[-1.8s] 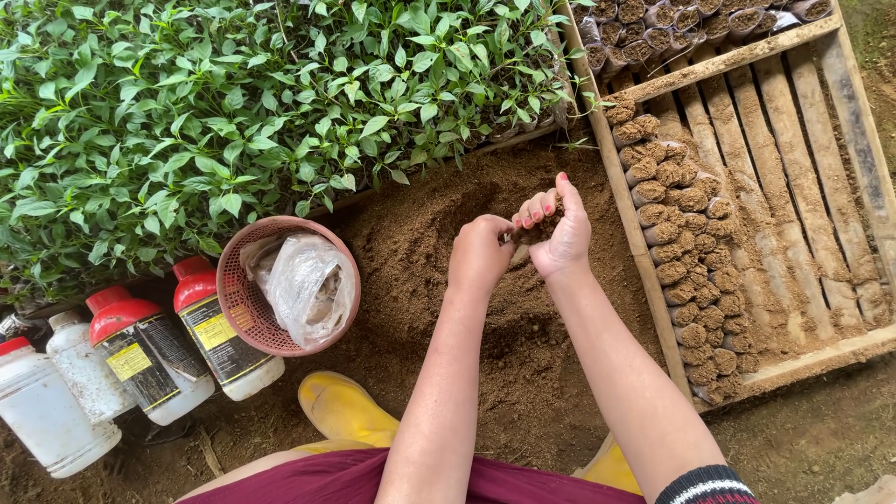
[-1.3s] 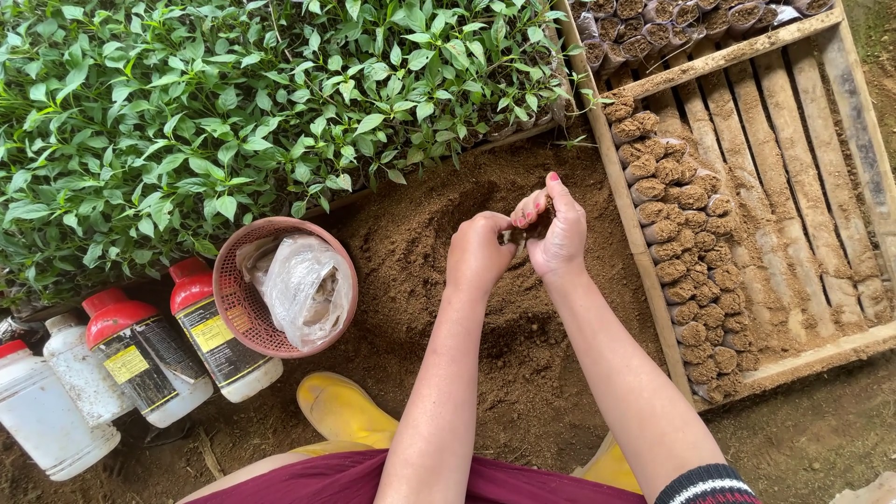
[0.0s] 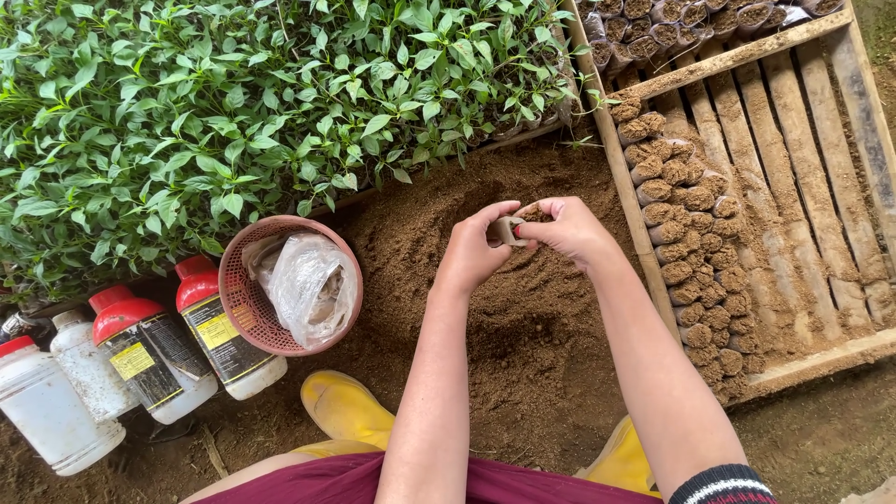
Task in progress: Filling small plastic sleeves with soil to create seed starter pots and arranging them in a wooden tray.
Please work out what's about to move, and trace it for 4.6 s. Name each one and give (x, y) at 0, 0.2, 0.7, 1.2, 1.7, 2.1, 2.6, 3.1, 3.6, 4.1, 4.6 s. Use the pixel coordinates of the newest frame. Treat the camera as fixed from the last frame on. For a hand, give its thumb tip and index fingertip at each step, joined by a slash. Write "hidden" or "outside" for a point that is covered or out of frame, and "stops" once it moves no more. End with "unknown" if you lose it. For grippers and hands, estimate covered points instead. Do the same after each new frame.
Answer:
small plastic soil sleeve: (507, 232) (511, 229) (506, 224) (498, 214) (500, 222) (489, 216) (488, 220) (497, 226) (511, 233) stops
left hand: (500, 251)/(518, 209) (504, 247)/(517, 216) (499, 242)/(512, 214) (509, 225)/(505, 202) (499, 234)/(507, 200) (488, 224)/(494, 191) (493, 217)/(492, 189) (508, 236)/(500, 203) (514, 247)/(513, 215) (518, 249)/(518, 214) (521, 246)/(519, 210)
right hand: (519, 236)/(521, 221) (532, 210)/(528, 202) (528, 181)/(511, 191) (498, 273)/(514, 261) (498, 244)/(499, 248) (502, 212)/(504, 220) (494, 225)/(495, 218) (534, 174)/(529, 188) (561, 158)/(549, 195) (559, 157)/(558, 190) (506, 230)/(523, 213)

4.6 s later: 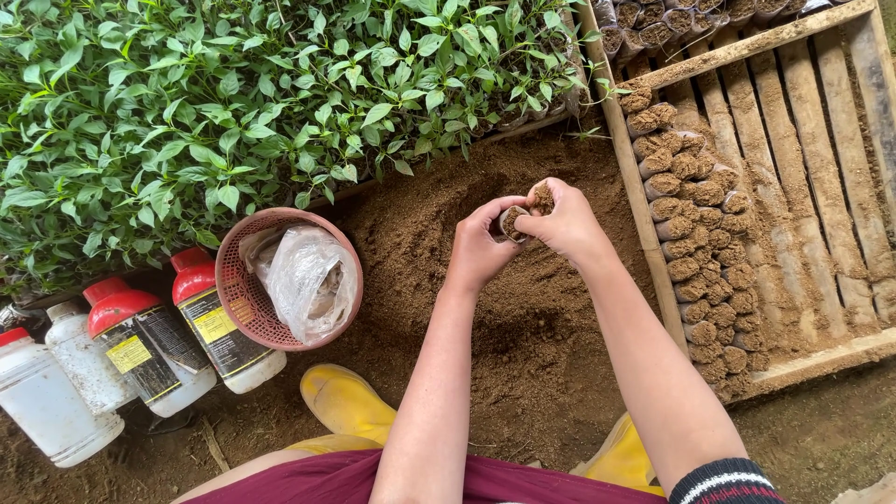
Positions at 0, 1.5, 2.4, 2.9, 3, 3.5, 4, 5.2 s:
small plastic soil sleeve: (514, 224) (509, 221) (507, 216) (511, 220) (510, 218) (513, 225) (526, 288) (757, 386)
left hand: (528, 240)/(526, 203) (521, 239)/(521, 203) (514, 233)/(509, 198) (524, 235)/(515, 199) (518, 233)/(513, 198) (518, 248)/(515, 213) (527, 310)/(517, 236) (582, 375)/(584, 350)
right hand: (513, 224)/(530, 206) (511, 223)/(528, 197) (520, 253)/(533, 232) (543, 236)/(538, 223) (552, 229)/(546, 208) (574, 257)/(521, 184) (548, 316)/(521, 281) (767, 407)/(760, 380)

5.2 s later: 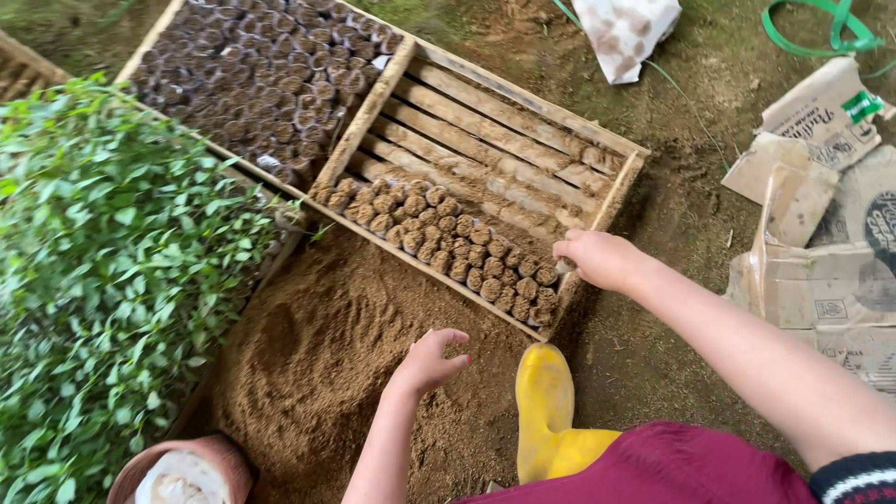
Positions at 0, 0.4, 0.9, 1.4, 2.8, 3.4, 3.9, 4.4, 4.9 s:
small plastic soil sleeve: hidden hidden hidden hidden hidden hidden (237, 462) (378, 398) (402, 401)
translucent plastic bag: (182, 483) (182, 483) (182, 483) (182, 483) (182, 483) outside outside stops
left hand: (468, 363)/(464, 345) (473, 369)/(476, 352) (483, 369)/(489, 346) (486, 362)/(490, 340) (450, 452)/(441, 426) (356, 424)/(367, 409) (320, 409)/(339, 390) (357, 399)/(368, 393) (394, 387)/(398, 387)
right hand: (583, 271)/(563, 259) (566, 272)/(550, 263) (568, 279)/(551, 257) (577, 283)/(556, 260) (309, 424)/(305, 415) outside (247, 459)/(243, 445) (380, 408)/(379, 381) (390, 427)/(392, 400)

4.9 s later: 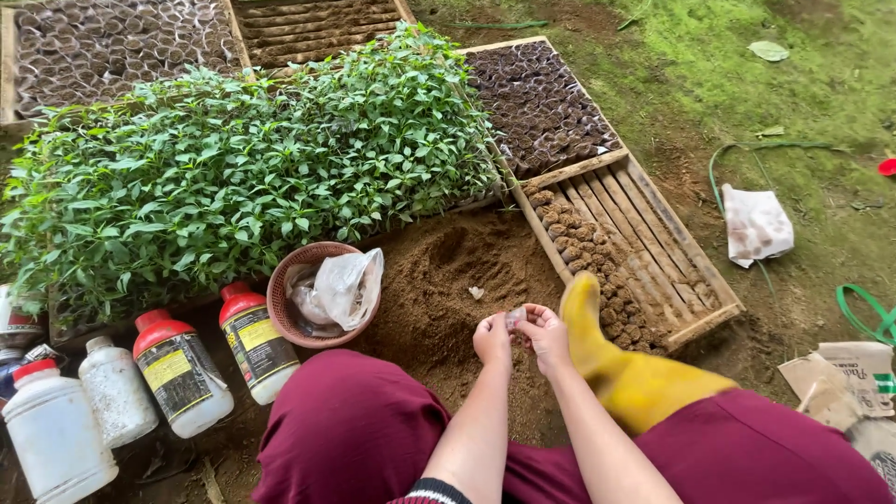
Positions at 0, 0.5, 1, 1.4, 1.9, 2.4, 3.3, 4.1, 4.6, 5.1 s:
small plastic soil sleeve: (515, 319) (488, 304) (474, 272) (469, 274) (471, 276) (455, 274) (471, 290) (476, 293) (475, 292) (473, 285)
left hand: (504, 312)/(503, 316) (482, 311)/(481, 312) (467, 279)/(465, 279) (469, 281)/(466, 280) (473, 282)/(468, 278) (449, 282)/(448, 281) (468, 295)/(470, 289) (472, 302)/(474, 291) (477, 300)/(475, 289) (474, 293)/(471, 280)
right hand: (513, 322)/(525, 308) (489, 307)/(497, 296) (493, 295)/(493, 291) (473, 272)/(474, 279) (476, 280)/(471, 282) (475, 294)/(469, 291) (504, 246)/(495, 255) (505, 241)/(494, 258) (504, 245)/(491, 265) (476, 280)/(478, 271)

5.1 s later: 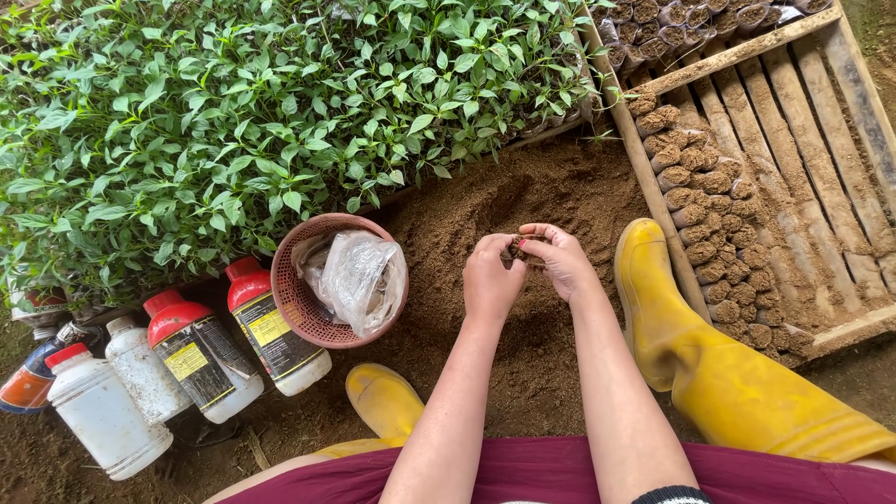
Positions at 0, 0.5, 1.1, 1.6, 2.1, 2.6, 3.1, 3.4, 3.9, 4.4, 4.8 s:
small plastic soil sleeve: (514, 249) (505, 253) (527, 263) (516, 291) (465, 296) (489, 282) (480, 277) (476, 276) (468, 265) (474, 268) (477, 267)
left hand: (514, 265)/(512, 243) (509, 270)/(511, 242) (624, 500)/(629, 503) (590, 459)/(604, 475) (590, 467)/(587, 460) (518, 350)/(522, 346) (491, 292)/(489, 270) (496, 285)/(489, 267) (478, 275)/(474, 254) (483, 277)/(479, 255) (490, 279)/(482, 256)
right hand: (518, 243)/(522, 227) (520, 254)/(525, 241) (547, 272)/(536, 262) (536, 297)/(528, 292) (476, 298)/(469, 291) (498, 284)/(495, 272) (502, 261)/(503, 247) (486, 297)/(491, 267) (497, 245)/(503, 236) (480, 248)/(492, 244) (506, 200)/(510, 238)

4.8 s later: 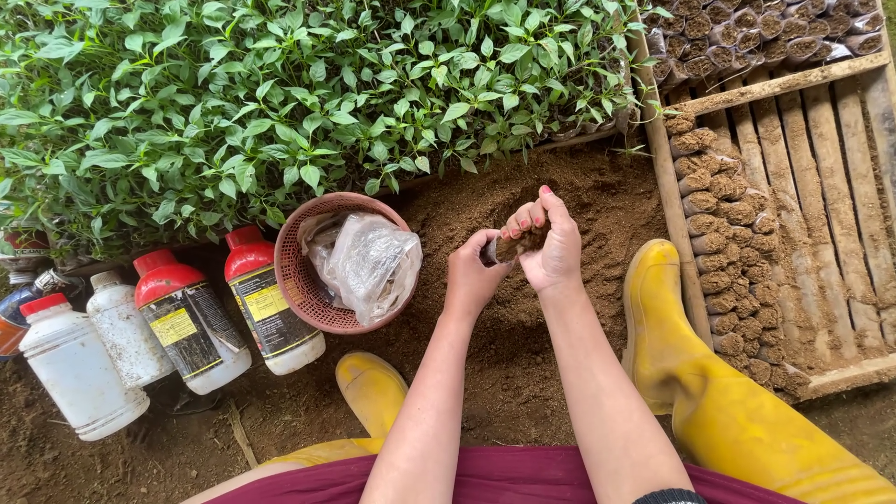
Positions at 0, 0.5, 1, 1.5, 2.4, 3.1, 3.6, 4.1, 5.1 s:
left hand: (510, 265)/(505, 240) (512, 260)/(510, 239) (515, 262)/(511, 240) (510, 256)/(504, 235) (502, 256)/(497, 228) (505, 258)/(501, 232) (507, 257)/(501, 228) (512, 258)/(505, 229) (515, 252)/(491, 210)
right hand: (547, 185)/(545, 225) (502, 249)/(519, 240) (528, 191)/(528, 220) (516, 200)/(512, 221) (530, 235)/(526, 227) (529, 246)/(525, 227) (514, 266)/(515, 244) (539, 244)/(529, 231) (554, 257)/(518, 189)

